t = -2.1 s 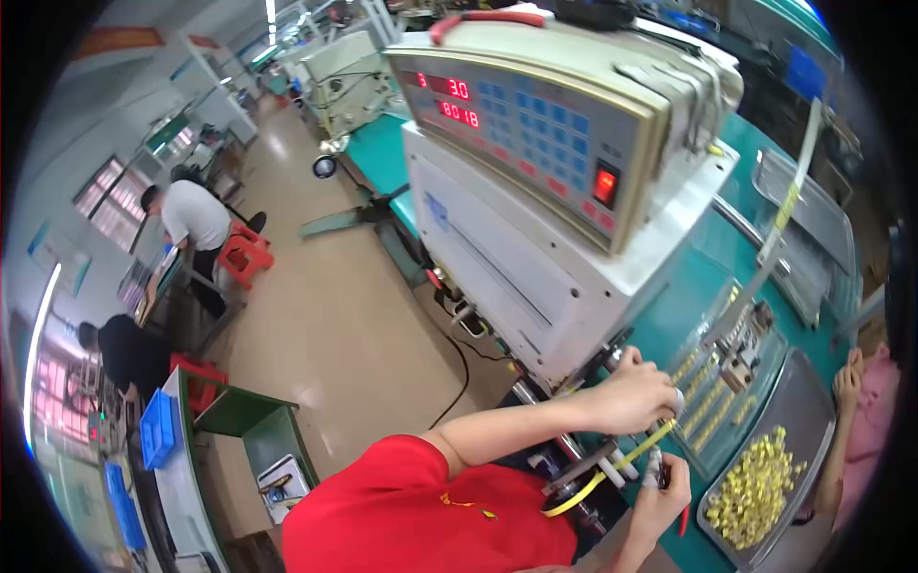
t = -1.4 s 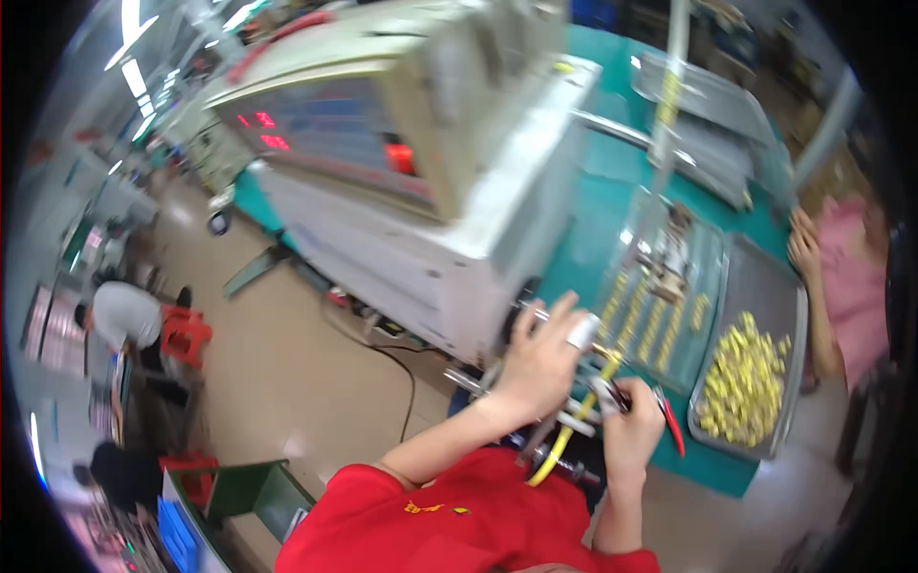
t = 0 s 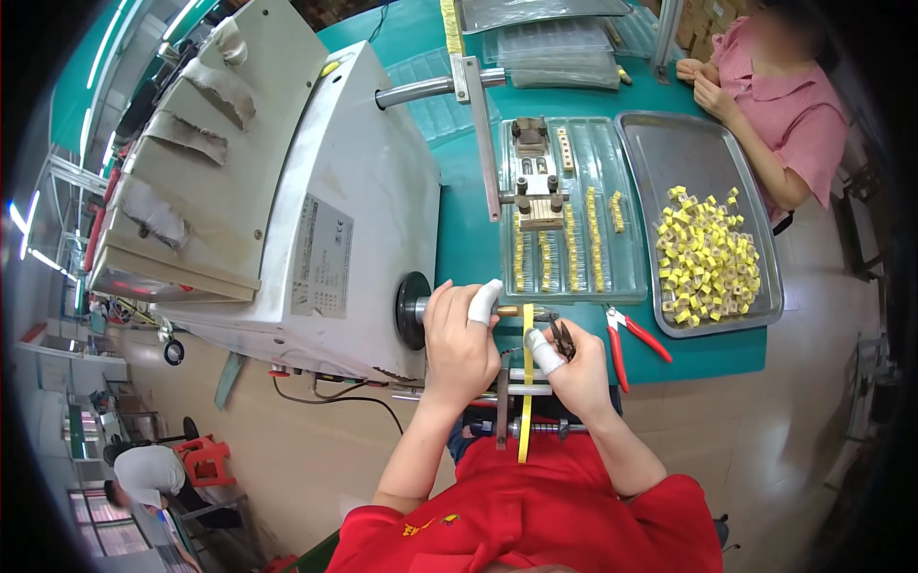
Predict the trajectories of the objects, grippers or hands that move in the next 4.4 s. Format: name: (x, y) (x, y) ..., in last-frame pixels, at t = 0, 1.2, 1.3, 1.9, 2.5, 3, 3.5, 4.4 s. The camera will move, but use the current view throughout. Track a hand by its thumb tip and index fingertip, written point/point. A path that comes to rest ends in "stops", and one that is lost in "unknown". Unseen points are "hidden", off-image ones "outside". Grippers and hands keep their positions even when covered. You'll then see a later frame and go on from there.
small black snips: (561, 340) (552, 319) (559, 314) (638, 312) (613, 243) (584, 315) (565, 314) (556, 354)
small yellow bobbin: (528, 311) (528, 311) (528, 311) (618, 279) hidden hidden hidden hidden
small yellow bobbin: hidden hidden hidden hidden hidden (560, 305) (528, 309) (529, 311)
left hand: (488, 312)/(495, 284) (519, 330)/(502, 284) (521, 333)/(502, 284) (521, 339)/(497, 282) (525, 342)/(503, 282) (521, 348)/(502, 286) (523, 343)/(508, 287) (489, 332)/(502, 310)
right hand: (529, 337)/(539, 347) (565, 332)/(559, 307) (567, 324)/(566, 297) (605, 287)/(614, 290) (633, 245)/(625, 230) (563, 329)/(562, 298) (526, 323)/(526, 303) (526, 344)/(532, 341)

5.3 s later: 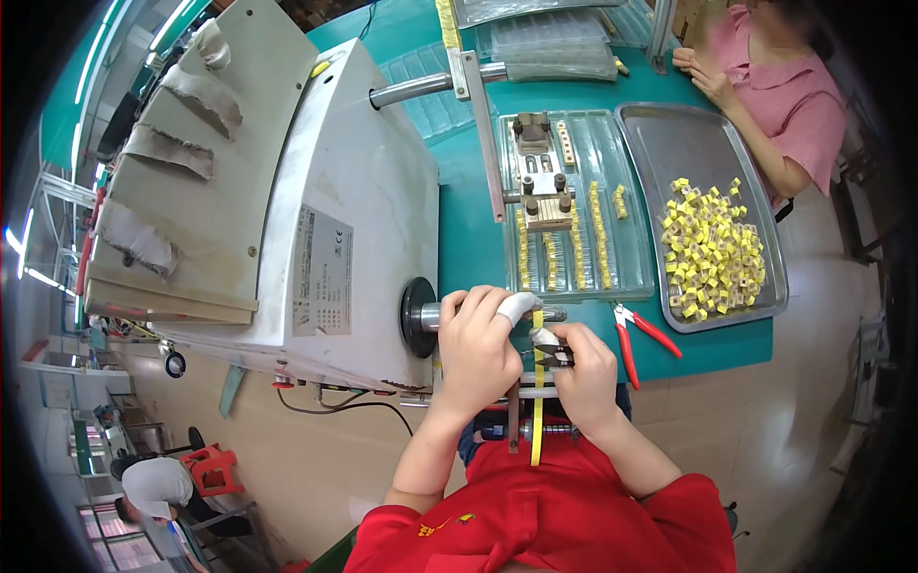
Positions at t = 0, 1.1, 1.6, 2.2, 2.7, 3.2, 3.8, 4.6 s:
small black snips: (556, 355) (557, 360) (555, 360) (554, 361) (574, 321) (565, 321) (578, 323) (640, 286)
left hand: (500, 329)/(528, 297) (503, 337)/(527, 306) (502, 335)/(534, 308) (493, 338)/(491, 302) (521, 328)/(510, 286) (530, 338)/(512, 286) (535, 350)/(511, 286) (536, 349)/(508, 285)
right hand: (553, 356)/(552, 334) (561, 358)/(558, 344) (558, 362)/(557, 346) (569, 366)/(562, 356) (581, 335)/(590, 313) (577, 336)/(574, 311) (536, 318)/(542, 312) (654, 292)/(640, 268)

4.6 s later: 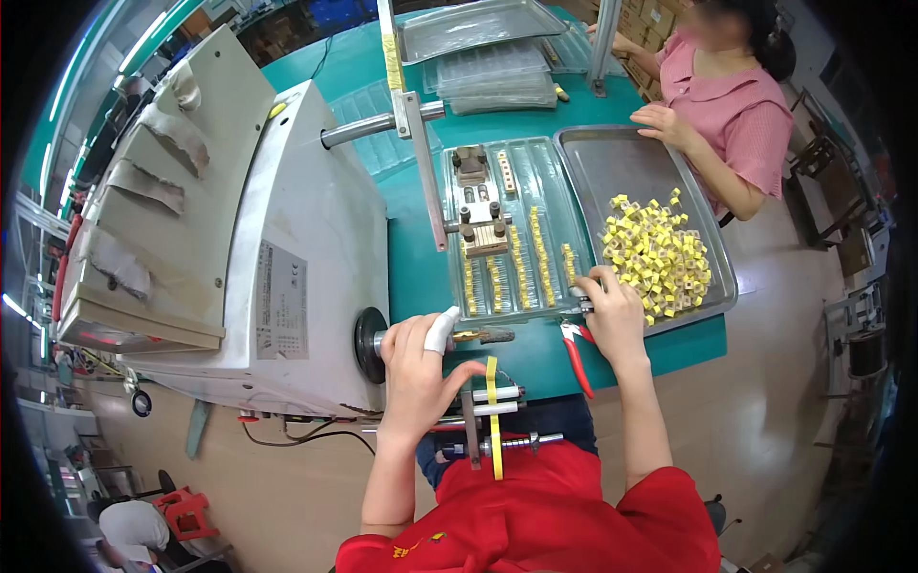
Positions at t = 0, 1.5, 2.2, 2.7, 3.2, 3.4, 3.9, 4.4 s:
small black snips: (584, 301) (526, 334) (520, 370) (523, 371) (511, 365) (507, 361) (510, 373) (509, 375)
left hand: (485, 368)/(452, 310) (473, 362)/(460, 319) (447, 357)/(452, 333) (453, 356)/(471, 327) (448, 348)/(472, 316) (447, 348)/(471, 322) (461, 363)/(474, 332) (459, 355)/(472, 338)
right hand: (598, 305)/(582, 284) (493, 336)/(491, 309) (489, 355)/(493, 353) (489, 355)/(493, 353) (516, 374)/(504, 353) (513, 371)/(503, 349) (512, 379)/(501, 356) (507, 374)/(498, 358)

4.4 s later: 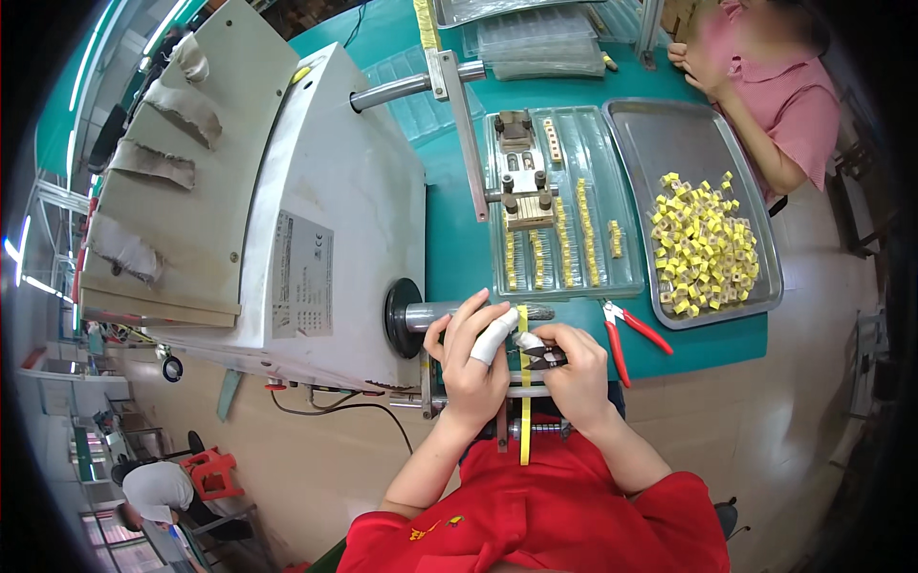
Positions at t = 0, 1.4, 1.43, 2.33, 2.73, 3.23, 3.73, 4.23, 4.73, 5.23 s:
small black snips: (546, 357) (552, 363) (554, 363) (550, 320) (552, 325) (661, 305) (626, 274) (613, 275) (572, 318) (565, 343)
small yellow bobbin: (522, 312) (524, 312) (524, 312) (524, 312) (524, 308) (629, 275) hidden hidden hidden hidden
small yellow bobbin: hidden hidden hidden hidden hidden hidden hidden (618, 253) (531, 310) (523, 311)
left hand: (495, 333)/(510, 316) (485, 340)/(479, 306) (489, 338)/(484, 304) (517, 334)/(495, 286) (522, 342)/(495, 287) (523, 343)/(494, 285) (523, 344)/(494, 287) (520, 349)/(492, 289) (522, 351)/(495, 292) (509, 336)/(494, 288)
right hand: (544, 356)/(537, 338) (556, 369)/(550, 352) (556, 367)/(551, 349) (559, 329)/(559, 306) (522, 320)/(529, 302) (624, 286)/(633, 282) (645, 280)/(633, 255) (630, 285)/(623, 259) (533, 326)/(532, 300) (542, 345)/(539, 328)

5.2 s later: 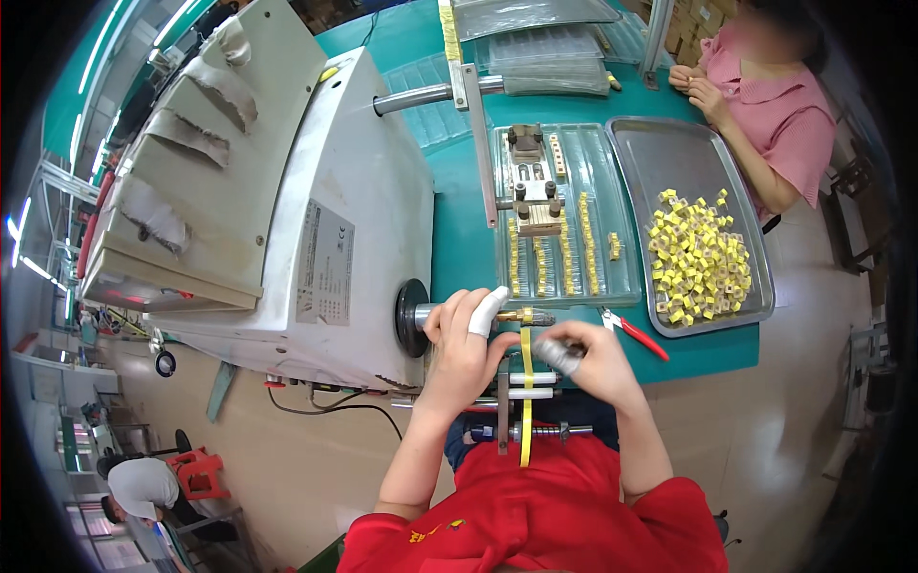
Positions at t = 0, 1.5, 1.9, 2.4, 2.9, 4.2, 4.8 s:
small black snips: (565, 348) (550, 364) (554, 354) (548, 361) (549, 361) (565, 325) (553, 324)
left hand: (511, 340)/(499, 292) (495, 324)/(520, 299) (498, 321)/(515, 297) (507, 336)/(520, 313) (497, 335)/(522, 313) (509, 331)/(497, 288) (519, 341)/(498, 288)
right hand: (542, 350)/(540, 333) (538, 359)/(534, 336) (556, 361)/(543, 334) (549, 366)/(539, 342) (547, 364)/(540, 343) (564, 340)/(572, 316) (567, 336)/(562, 311)

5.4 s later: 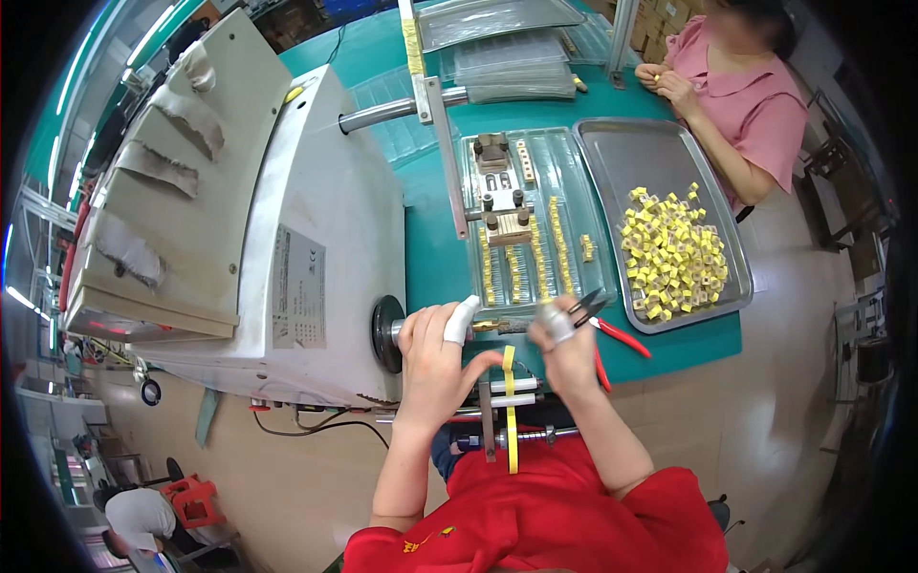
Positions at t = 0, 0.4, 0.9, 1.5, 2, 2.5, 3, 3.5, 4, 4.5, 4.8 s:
small black snips: (585, 308) (647, 260) (582, 276) (548, 328) (541, 326) (536, 366) (537, 359) (538, 365) (534, 361) (529, 364) (527, 365)
small yellow bobbin: hidden hidden (589, 256) (515, 319) (502, 321) stops
left hand: (501, 357)/(472, 300) (500, 355)/(471, 300) (498, 356)/(470, 300) (502, 363)/(475, 306) (501, 357)/(476, 306) (490, 347)/(476, 305) (467, 354)/(480, 323) (468, 342)/(494, 310) (476, 337)/(474, 310) (482, 345)/(494, 323) (473, 349)/(495, 321)
right hand: (542, 316)/(548, 308) (649, 271)/(663, 239) (602, 279)/(594, 262) (519, 341)/(517, 313) (502, 332)/(499, 314) (514, 369)/(511, 353) (503, 354)/(507, 345) (511, 361)/(512, 342) (530, 365)/(521, 341) (529, 369)/(518, 349) (528, 369)/(518, 349)

